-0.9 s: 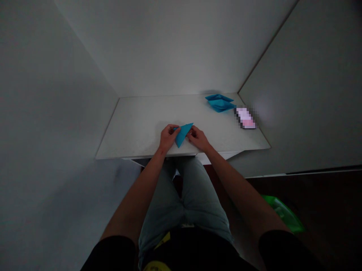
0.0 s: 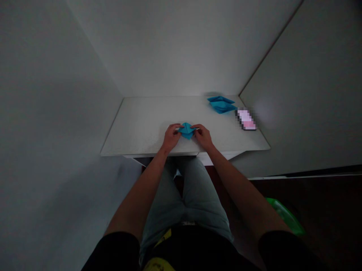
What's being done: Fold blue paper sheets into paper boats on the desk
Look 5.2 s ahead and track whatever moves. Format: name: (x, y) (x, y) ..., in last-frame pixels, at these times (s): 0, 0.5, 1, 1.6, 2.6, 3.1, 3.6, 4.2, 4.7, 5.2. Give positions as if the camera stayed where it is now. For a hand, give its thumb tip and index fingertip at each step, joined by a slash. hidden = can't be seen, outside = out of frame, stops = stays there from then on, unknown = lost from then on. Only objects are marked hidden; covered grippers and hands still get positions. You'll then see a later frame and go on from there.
blue origami paper: (187, 131) (187, 132) (186, 132) (187, 124) (184, 129) (180, 132) (186, 136) (222, 115) stops
left hand: (182, 133)/(183, 127) (185, 131)/(183, 129) (181, 127)/(182, 129) (177, 123)/(174, 125) unknown
right hand: (194, 130)/(190, 128) (191, 130)/(191, 127) (191, 127)/(191, 130) (200, 122)/(201, 124) (199, 122)/(193, 125) (193, 131)/(193, 129) (199, 143)/(196, 141) (237, 118)/(233, 114) (234, 119)/(234, 115) (227, 113)/(227, 111)

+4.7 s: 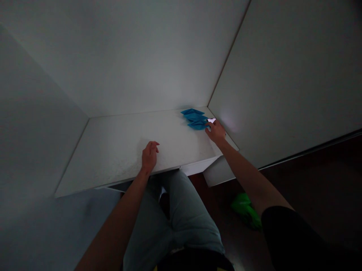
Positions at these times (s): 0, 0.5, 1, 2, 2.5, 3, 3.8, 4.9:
blue origami paper: (198, 125) (196, 125) (163, 127) (160, 127) (158, 121) (160, 120) (157, 120) (152, 116)
left hand: (155, 142)/(159, 146) (157, 143)/(159, 147) (159, 128)/(153, 122) (155, 121)/(157, 120) (156, 117)/(154, 116) (153, 116)/(153, 113) (155, 117)/(155, 115) (131, 108)/(134, 114)
right hand: (206, 129)/(206, 125) (200, 124)/(200, 122) (162, 128)/(165, 129) (165, 114)/(168, 119) (156, 117)/(162, 118) (163, 109)/(166, 113) (158, 116)/(159, 115) (161, 110)/(164, 112)

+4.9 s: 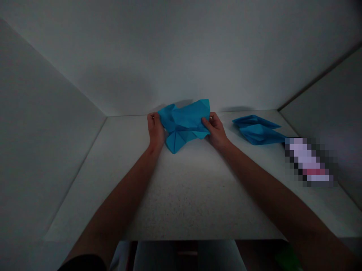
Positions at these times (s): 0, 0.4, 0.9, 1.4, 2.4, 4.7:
blue origami paper: (184, 125) (184, 125) (172, 137) (155, 151) (131, 160) (113, 168)
blue origami paper: (260, 135) (260, 135) (260, 135) (260, 135) (260, 135) (197, 136)
left hand: (156, 110)/(158, 117) (157, 109)/(157, 115) (135, 116)/(133, 119) (164, 152)/(160, 141) (132, 194)/(140, 180) (194, 123)/(192, 124)
right hand: (202, 119)/(204, 118) (203, 120)/(202, 118) (199, 121)/(202, 119) (193, 126)/(196, 119) (190, 128)/(192, 126) (209, 116)/(198, 126)

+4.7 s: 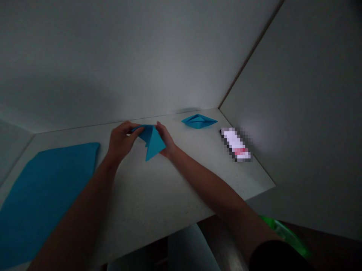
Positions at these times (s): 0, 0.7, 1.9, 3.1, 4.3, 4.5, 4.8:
blue origami paper: (151, 139) (149, 148) (145, 143) (146, 136) (140, 138) (142, 138) (154, 144)
left hand: (143, 128)/(143, 129) (138, 132)/(135, 133) (137, 134)/(136, 133) (140, 135)/(129, 135) (124, 123)/(121, 132) (127, 125)/(123, 133) (139, 132)/(135, 136)
right hand: (155, 120)/(150, 130) (142, 137)/(145, 131) (144, 137)/(142, 128) (147, 131)/(145, 127) (149, 132)/(142, 135) (146, 132)/(144, 128) (144, 133)/(152, 127)

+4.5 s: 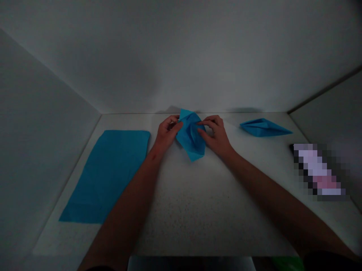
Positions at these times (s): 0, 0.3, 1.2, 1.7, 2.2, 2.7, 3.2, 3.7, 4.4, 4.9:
blue origami paper: (191, 135) (203, 145) (200, 142) (202, 138) (201, 137) (189, 124) (189, 163) (186, 163) (197, 177) (151, 168)
left hand: (184, 121)/(176, 128) (197, 131)/(188, 134) (196, 129)/(187, 132) (192, 128)/(191, 127) (184, 118)/(183, 119) (168, 112)/(167, 113) (157, 159)/(153, 145) (201, 182)/(181, 161) (177, 169)/(164, 158) (121, 161)/(123, 170)
right hand: (198, 130)/(196, 125) (197, 131)/(206, 126) (199, 129)/(203, 129) (222, 113)/(220, 120) unknown

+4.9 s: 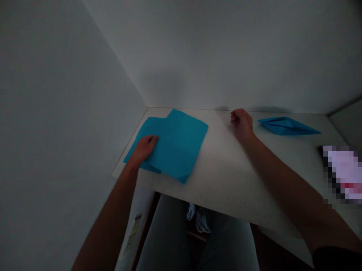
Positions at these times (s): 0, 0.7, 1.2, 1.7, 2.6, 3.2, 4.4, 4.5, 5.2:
blue origami paper: (176, 146) (153, 145) (148, 144) stops
blue origami paper: (287, 126) (287, 126) (287, 126) (264, 115) (218, 134) (216, 130) (219, 128) (219, 127) (216, 119)
left hand: (158, 136)/(158, 143) (162, 146)/(154, 134) (262, 126)/(267, 123) (245, 119)/(248, 115) (210, 126)/(213, 119) (209, 124)/(210, 118) (216, 127)/(215, 116) (218, 129)/(215, 114) (210, 118)/(209, 112)
right hand: (236, 107)/(234, 115) (226, 114)/(227, 118) unknown

